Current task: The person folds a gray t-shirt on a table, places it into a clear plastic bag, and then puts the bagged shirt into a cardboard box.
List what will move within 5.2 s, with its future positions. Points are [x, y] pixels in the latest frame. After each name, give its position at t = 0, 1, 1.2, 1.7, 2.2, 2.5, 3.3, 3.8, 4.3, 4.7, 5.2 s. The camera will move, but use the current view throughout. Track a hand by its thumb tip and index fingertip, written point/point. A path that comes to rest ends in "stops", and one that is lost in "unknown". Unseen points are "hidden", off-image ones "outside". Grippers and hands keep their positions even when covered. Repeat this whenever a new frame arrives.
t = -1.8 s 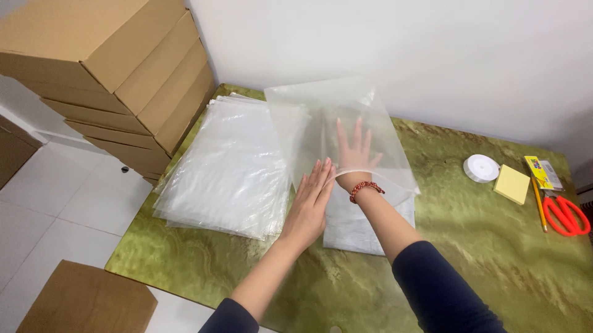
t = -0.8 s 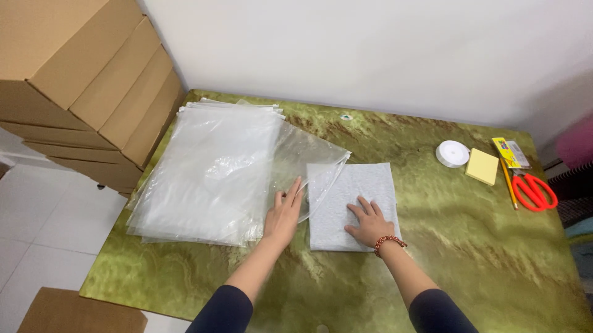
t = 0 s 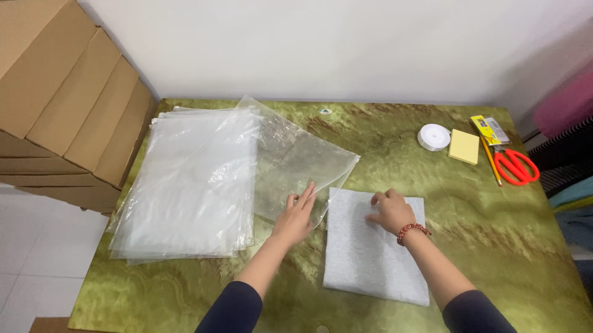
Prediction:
folded gray t-shirt: [375, 245] [379, 257] [380, 263] [365, 264] [358, 261] [358, 261] [337, 250] [334, 245] [330, 223] [336, 225] [321, 208]
clear plastic zip bag: [283, 166] [292, 158] [292, 160] [296, 172] [293, 178] [292, 177] [295, 167] [296, 172] [299, 178] stops
left hand: [307, 226]/[313, 194] [303, 223]/[308, 193] [299, 232]/[309, 201] [307, 246]/[320, 215] [318, 247]/[321, 225] [322, 226]/[331, 210] [318, 213]/[337, 192] [322, 239]/[326, 218] [330, 242]/[334, 221] [341, 249]/[340, 224] [339, 242]/[335, 220]
right hand: [367, 218]/[374, 205] [359, 226]/[360, 212] [357, 234]/[359, 219] [345, 234]/[351, 229] [370, 213]/[382, 196] [389, 225]/[400, 228] [338, 209]/[338, 208] [353, 220]/[354, 223] [352, 197]/[355, 204] [401, 234]/[399, 250] [354, 230]/[359, 236]

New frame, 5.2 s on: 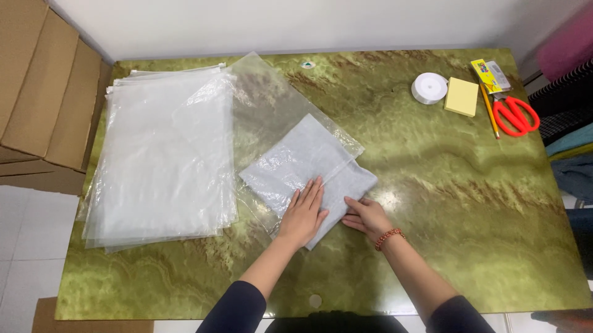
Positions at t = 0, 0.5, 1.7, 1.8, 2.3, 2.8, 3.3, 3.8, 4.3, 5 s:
folded gray t-shirt: [308, 178] [321, 173] [243, 129] [242, 128] [238, 129] [238, 137] [243, 143] [247, 140] [255, 146] [253, 145]
clear plastic zip bag: [276, 146] [288, 151] [279, 149] [279, 147] [275, 157] [265, 164] [264, 175] [271, 169] [280, 175] [276, 175]
left hand: [329, 212]/[323, 188] [352, 213]/[346, 190] [269, 221]/[262, 218] [264, 220]/[260, 216] [273, 227]/[255, 221] [247, 235]/[218, 223] [346, 228]/[341, 219] [317, 232]/[317, 234] [261, 239]/[259, 239] [268, 238]/[251, 215]
right hand: [344, 197]/[349, 202] [359, 192]/[363, 191] [271, 152]/[272, 149] [270, 152]/[272, 150] [347, 179]/[343, 183] [355, 193]/[357, 197] [349, 211]/[352, 220] [359, 210]/[362, 216] [367, 216]/[380, 218] [318, 213]/[309, 190]

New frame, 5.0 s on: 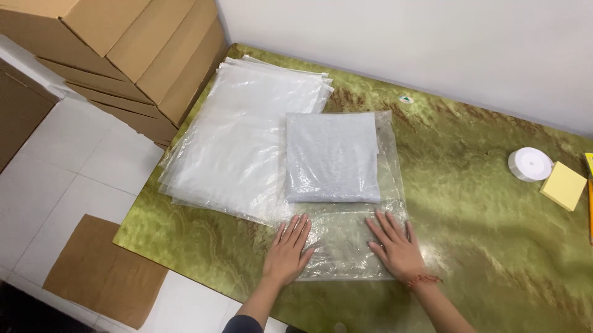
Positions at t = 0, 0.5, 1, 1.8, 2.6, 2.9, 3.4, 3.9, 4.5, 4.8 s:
folded gray t-shirt: [333, 157] [333, 157] [334, 155] [340, 156] [343, 177] [343, 179] [346, 194] [348, 204] [347, 202] [328, 174]
clear plastic zip bag: [343, 192] [343, 192] [343, 190] [347, 182] [349, 179] [350, 181] [353, 196] [355, 206] [354, 205] [334, 176]
left hand: [316, 248]/[310, 221] [293, 212]/[284, 197] [285, 197]/[280, 196] [289, 186]/[292, 195] [290, 215]/[290, 217] [288, 217]/[288, 218] [291, 224]/[286, 226] [292, 222]/[284, 221] [298, 204]/[296, 205] [279, 161]/[280, 163]
right hand: [369, 244]/[367, 218] [408, 213]/[419, 200] [405, 200]/[405, 202] [411, 192]/[406, 200] [409, 217]/[411, 218] [410, 223]/[413, 226] [411, 232]/[418, 236] [414, 231]/[421, 236] [405, 223]/[407, 222] [385, 187]/[389, 185]

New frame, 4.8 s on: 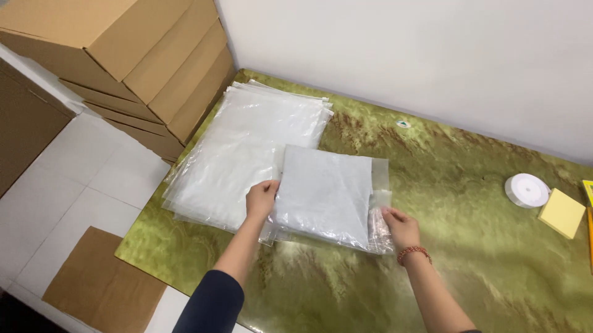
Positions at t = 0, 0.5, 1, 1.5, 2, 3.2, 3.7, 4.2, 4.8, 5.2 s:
folded gray t-shirt: [324, 196] [300, 192] [293, 184] stops
clear plastic zip bag: [331, 199] [306, 195] [292, 188] stops
brown cardboard mailer box: [97, 32] [97, 32] [97, 32] [97, 32] [81, 5] [47, 5] [124, 18] [326, 156] [414, 233] [395, 230]
left hand: [277, 183]/[278, 184] [218, 149]/[220, 145] [80, 100]/[96, 97] [1, 82]/[34, 81] [18, 84]/[48, 86] [42, 62]/[74, 88] [35, 81]/[72, 91] [195, 128]/[213, 114] [335, 220]/[318, 196] [326, 224]/[320, 208]
right hand: [379, 212]/[384, 209] [349, 173]/[353, 162] [199, 98]/[213, 94] [69, 31]/[122, 61] [72, 40]/[141, 56] [49, 38]/[116, 51] [192, 71]/[200, 78] [390, 214]/[377, 212] [426, 293]/[423, 292] [389, 277]/[388, 271]

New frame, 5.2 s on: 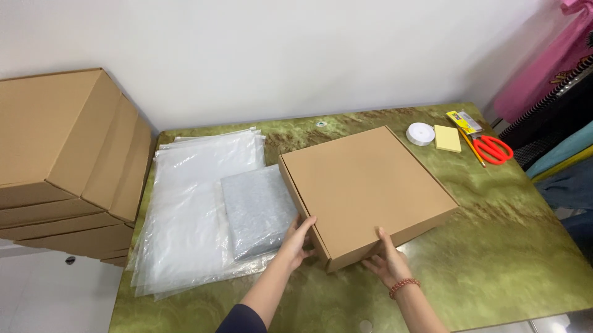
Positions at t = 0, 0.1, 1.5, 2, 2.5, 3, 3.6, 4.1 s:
folded gray t-shirt: [258, 211] [258, 211] [258, 211] [258, 211] [258, 211] [258, 211] [258, 211] [271, 203]
clear plastic zip bag: [259, 215] [259, 215] [259, 215] [259, 215] [259, 215] [259, 215] [268, 208] [270, 206]
brown cardboard mailer box: [366, 196] [363, 198] [393, 174] [379, 143] [366, 137] [366, 145] [350, 152] [350, 152]
left hand: [316, 217]/[302, 212] [310, 215]/[296, 209] [324, 227]/[314, 211] [325, 223]/[313, 213] [322, 215]/[312, 206] [315, 224]/[307, 220] [231, 222]/[212, 231] [241, 211]/[240, 217]
right hand: [381, 229]/[377, 230] [395, 231]/[389, 245] [420, 49]/[417, 50] [375, 22]/[372, 28] [356, 21]/[349, 29] [347, 27]/[344, 36] [290, 134]/[288, 135] [259, 209]/[267, 197]

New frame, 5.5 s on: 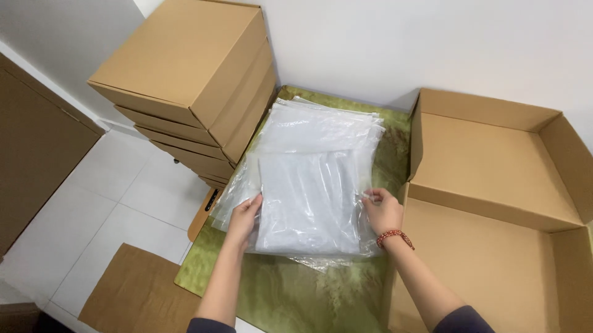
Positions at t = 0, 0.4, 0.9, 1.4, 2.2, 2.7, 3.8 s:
folded gray t-shirt: [308, 203] [372, 187] [492, 255] [456, 269] [442, 275] stops
clear plastic zip bag: [312, 204] [376, 185] [492, 254] [458, 272] [446, 278] stops
brown cardboard mailer box: [486, 222] [486, 222] [486, 222] [486, 222] [539, 226] [527, 225] outside
left hand: [261, 199]/[264, 200] [316, 190]/[319, 187] [450, 243]/[454, 242] [422, 254]/[421, 249] [419, 242]/[413, 224] [395, 244]/[391, 229] [527, 202]/[472, 143]
right hand: [364, 201]/[367, 194] [464, 202]/[475, 188] outside [565, 299]/[575, 280] outside outside outside

